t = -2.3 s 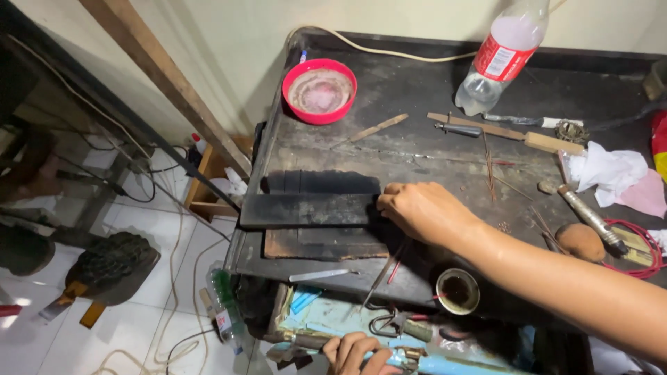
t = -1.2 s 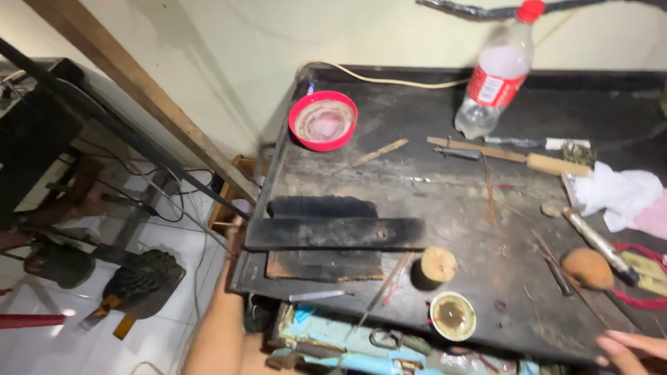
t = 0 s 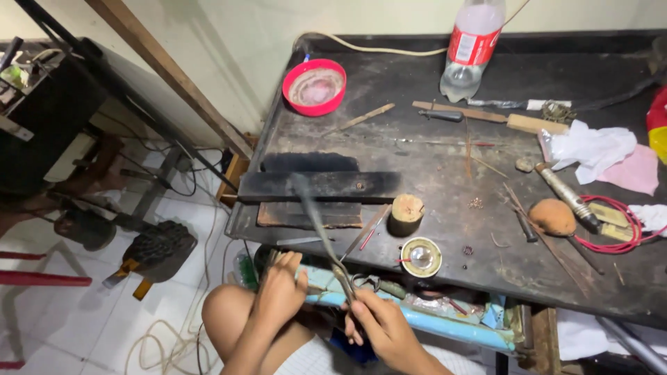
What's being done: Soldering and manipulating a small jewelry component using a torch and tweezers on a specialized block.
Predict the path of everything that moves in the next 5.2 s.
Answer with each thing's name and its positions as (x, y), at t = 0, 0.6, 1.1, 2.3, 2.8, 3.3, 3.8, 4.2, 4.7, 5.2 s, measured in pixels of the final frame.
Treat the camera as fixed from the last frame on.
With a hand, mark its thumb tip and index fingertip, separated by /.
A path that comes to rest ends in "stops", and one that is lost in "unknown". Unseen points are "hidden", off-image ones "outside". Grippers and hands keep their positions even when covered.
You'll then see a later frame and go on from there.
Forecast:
metal gas soldering torch: (333, 258) (397, 264) (390, 264) (333, 247) (328, 233) (325, 230) (338, 231) (334, 229) (320, 227) (322, 223)
small blue lighter: hidden (287, 243) (372, 224) hidden hidden (301, 272) (311, 281) (308, 274) (304, 266) (300, 258)
left hand: (303, 270)/(303, 260) (295, 251)/(305, 249) (368, 207)/(379, 235) (320, 288)/(315, 261) (323, 281)/(319, 262) (319, 272)/(319, 260) (321, 277)/(324, 263) (317, 276)/(319, 259) (310, 272)/(310, 258) (315, 262)/(316, 252)
right hand: (355, 302)/(345, 310) (397, 326)/(413, 280) (378, 339)/(395, 291) unknown

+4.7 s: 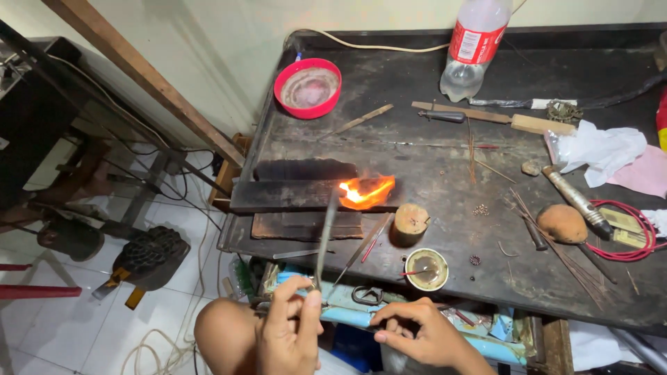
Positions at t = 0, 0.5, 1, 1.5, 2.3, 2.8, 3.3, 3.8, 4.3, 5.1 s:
metal gas soldering torch: (323, 246) (325, 241) (335, 240) (340, 244) (323, 241) (327, 240) (327, 244) (340, 250) (339, 238) (342, 249)
left hand: (313, 297)/(313, 280) (318, 286)/(319, 273) (322, 287)/(324, 274) (326, 290)/(328, 278) (312, 287)/(314, 274) (316, 288)/(318, 276) (316, 294)/(318, 280) (327, 301)/(328, 287) (327, 285)/(328, 272) (332, 306)/(331, 288)

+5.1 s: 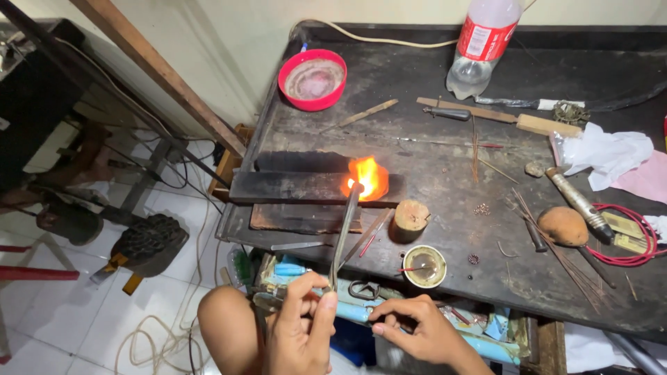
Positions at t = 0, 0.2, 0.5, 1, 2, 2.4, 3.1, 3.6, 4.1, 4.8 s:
metal gas soldering torch: (341, 242) (343, 234) (330, 229) (336, 246) (336, 248) (337, 227) (340, 228) (343, 237) (336, 246) (345, 238)
left hand: (328, 297)/(327, 280) (330, 286)/(331, 272) (319, 279)/(321, 264) (321, 300)/(322, 284) (322, 299)/(322, 284) (323, 277)/(326, 262) (326, 277)/(328, 265) (329, 290)/(328, 275) (321, 298)/(321, 282) (330, 291)/(330, 275)

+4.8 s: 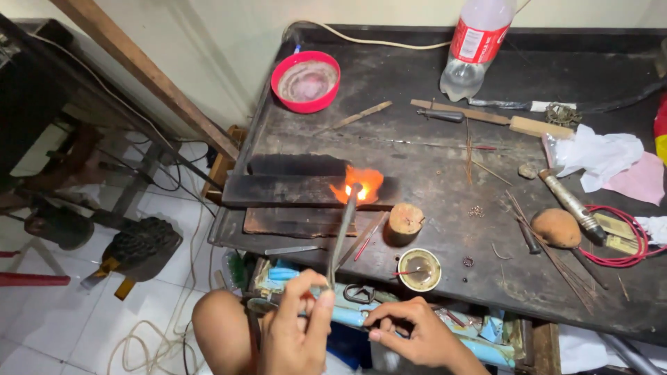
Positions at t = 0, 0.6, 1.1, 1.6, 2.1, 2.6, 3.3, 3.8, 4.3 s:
metal gas soldering torch: (339, 242) (331, 234) (325, 235) (322, 239) (325, 242) (323, 242) (328, 235) (327, 237) (341, 239)
small blue lighter: hidden (307, 281) hidden hidden hidden (293, 296) (303, 287) (297, 285) (305, 291)
left hand: (323, 296)/(323, 280) (318, 286)/(320, 274) (312, 294)/(311, 278) (310, 298)/(310, 283) (313, 303)/(313, 287) (312, 299)/(310, 283) (312, 294)/(311, 276) (310, 293)/(310, 277) (317, 292)/(320, 275)

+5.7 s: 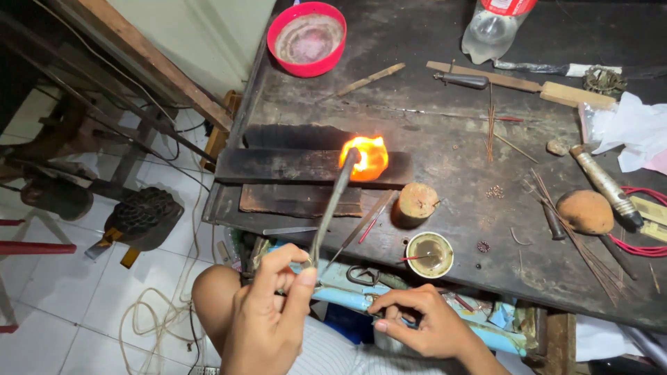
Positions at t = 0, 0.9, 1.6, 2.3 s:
small blue lighter: hidden (284, 272) (291, 261) (295, 253)
left hand: (307, 279)/(306, 261) (297, 278)/(293, 259) (301, 267)/(301, 250) (308, 258)/(313, 247)
right hand: (373, 324)/(370, 317) (374, 323)/(370, 315) (373, 322)/(370, 314) (386, 325)/(387, 328)

